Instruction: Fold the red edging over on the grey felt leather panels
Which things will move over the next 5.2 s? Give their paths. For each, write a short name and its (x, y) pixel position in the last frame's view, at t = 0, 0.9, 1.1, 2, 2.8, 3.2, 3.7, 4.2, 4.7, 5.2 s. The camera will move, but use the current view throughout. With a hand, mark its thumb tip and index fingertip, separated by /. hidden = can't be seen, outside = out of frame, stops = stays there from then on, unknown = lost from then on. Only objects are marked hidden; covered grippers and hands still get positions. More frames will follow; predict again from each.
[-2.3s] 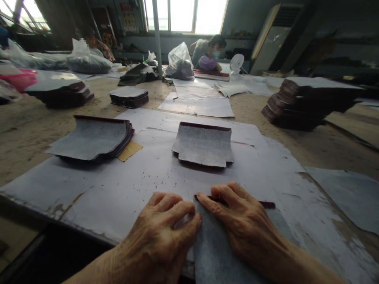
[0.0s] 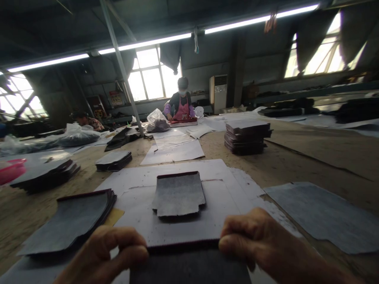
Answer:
grey felt panel with red edging: (189, 267) (179, 194) stops
grey felt panel with red edging: (323, 215) (323, 215) (323, 215) (323, 212) outside outside outside outside outside outside
left hand: (145, 248)/(142, 256) (159, 173)/(161, 172) (166, 181)/(170, 175) (172, 199)/(175, 189) (177, 278)/(183, 254) (167, 261)/(175, 248) (171, 255)/(177, 233) (175, 251)/(186, 245) (178, 246)/(191, 246) (170, 253)/(193, 246)
right hand: (221, 240)/(233, 261) (195, 171)/(196, 173) (195, 172)/(196, 172) (287, 222)/(290, 222) unknown

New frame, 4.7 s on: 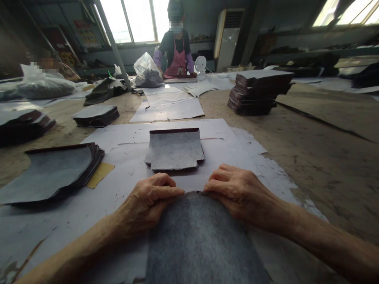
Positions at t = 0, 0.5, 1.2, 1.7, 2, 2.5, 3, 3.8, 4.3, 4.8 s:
grey felt panel with red edging: (201, 241) (201, 238) (200, 239) (198, 246) (193, 242) (203, 248) (225, 243) (239, 239) (238, 236) (237, 235)
left hand: (176, 196)/(189, 195) (167, 201)/(192, 196) (169, 203)/(190, 199) (158, 202)/(178, 197) (154, 205)/(177, 202) (159, 188)/(174, 181) (201, 195)/(213, 185) (204, 202)/(231, 193) (203, 209)/(234, 193) (202, 211)/(234, 193)
right hand: (211, 189)/(206, 196) (221, 200)/(204, 196) (219, 207)/(199, 201) (218, 207)/(196, 204) (220, 207)/(196, 207) (218, 209)/(202, 211) (232, 192)/(218, 184) (260, 210)/(236, 198) (256, 208)/(236, 199) (256, 208)/(234, 197)

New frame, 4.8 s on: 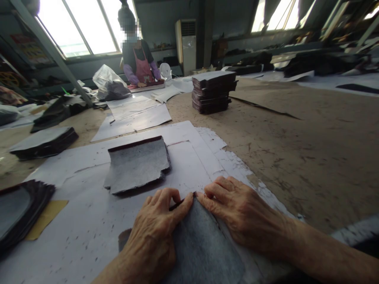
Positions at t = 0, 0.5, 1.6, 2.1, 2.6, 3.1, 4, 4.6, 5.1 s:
grey felt panel with red edging: (189, 245) (189, 245) (192, 261) (178, 271) (164, 276) (160, 273) (148, 271) (145, 271) (154, 276)
left hand: (169, 224)/(196, 195) (169, 228)/(197, 196) (161, 223)/(181, 212) (133, 227)/(150, 215) (114, 245)/(140, 224) (103, 248)/(129, 231) outside/(120, 260) outside/(120, 259) outside/(122, 263)
right hand: (215, 205)/(198, 199) (216, 197)/(200, 199) (219, 184)/(204, 183) (201, 215)/(183, 218) (161, 226)/(148, 229) (150, 233)/(133, 236) (152, 231)/(121, 236) (153, 232)/(119, 240) (154, 229)/(126, 229)

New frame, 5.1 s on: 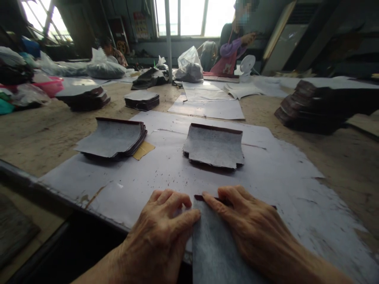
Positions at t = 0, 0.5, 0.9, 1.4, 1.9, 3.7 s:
grey felt panel with red edging: (234, 246) (240, 261) (218, 242) (231, 217) (246, 187) (211, 149)
left hand: (188, 225)/(205, 216) (186, 226)/(204, 217) (196, 221)/(208, 214) unknown
right hand: (228, 210)/(205, 194) (236, 202)/(225, 194) (230, 219)/(224, 227) unknown

